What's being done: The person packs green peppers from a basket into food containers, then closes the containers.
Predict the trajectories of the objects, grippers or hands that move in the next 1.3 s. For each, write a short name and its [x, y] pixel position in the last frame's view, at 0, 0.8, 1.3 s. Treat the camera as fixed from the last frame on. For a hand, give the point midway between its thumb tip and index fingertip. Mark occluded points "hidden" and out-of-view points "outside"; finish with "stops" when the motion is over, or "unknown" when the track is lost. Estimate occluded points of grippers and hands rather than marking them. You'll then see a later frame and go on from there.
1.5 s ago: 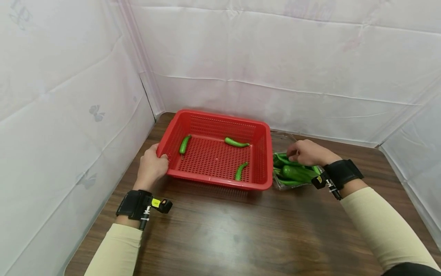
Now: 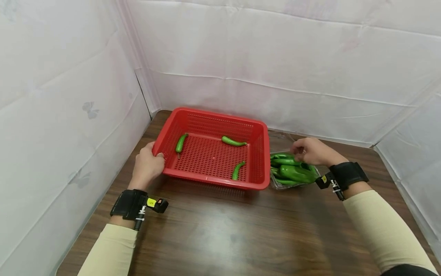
right hand: [287, 158] [279, 150] [238, 135]

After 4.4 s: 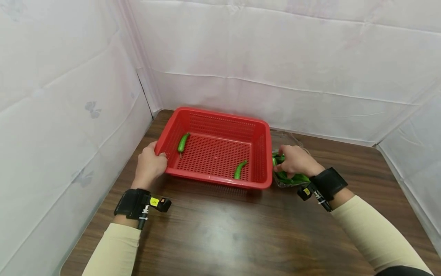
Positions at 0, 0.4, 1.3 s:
right hand: [271, 163] [272, 164] [234, 156]

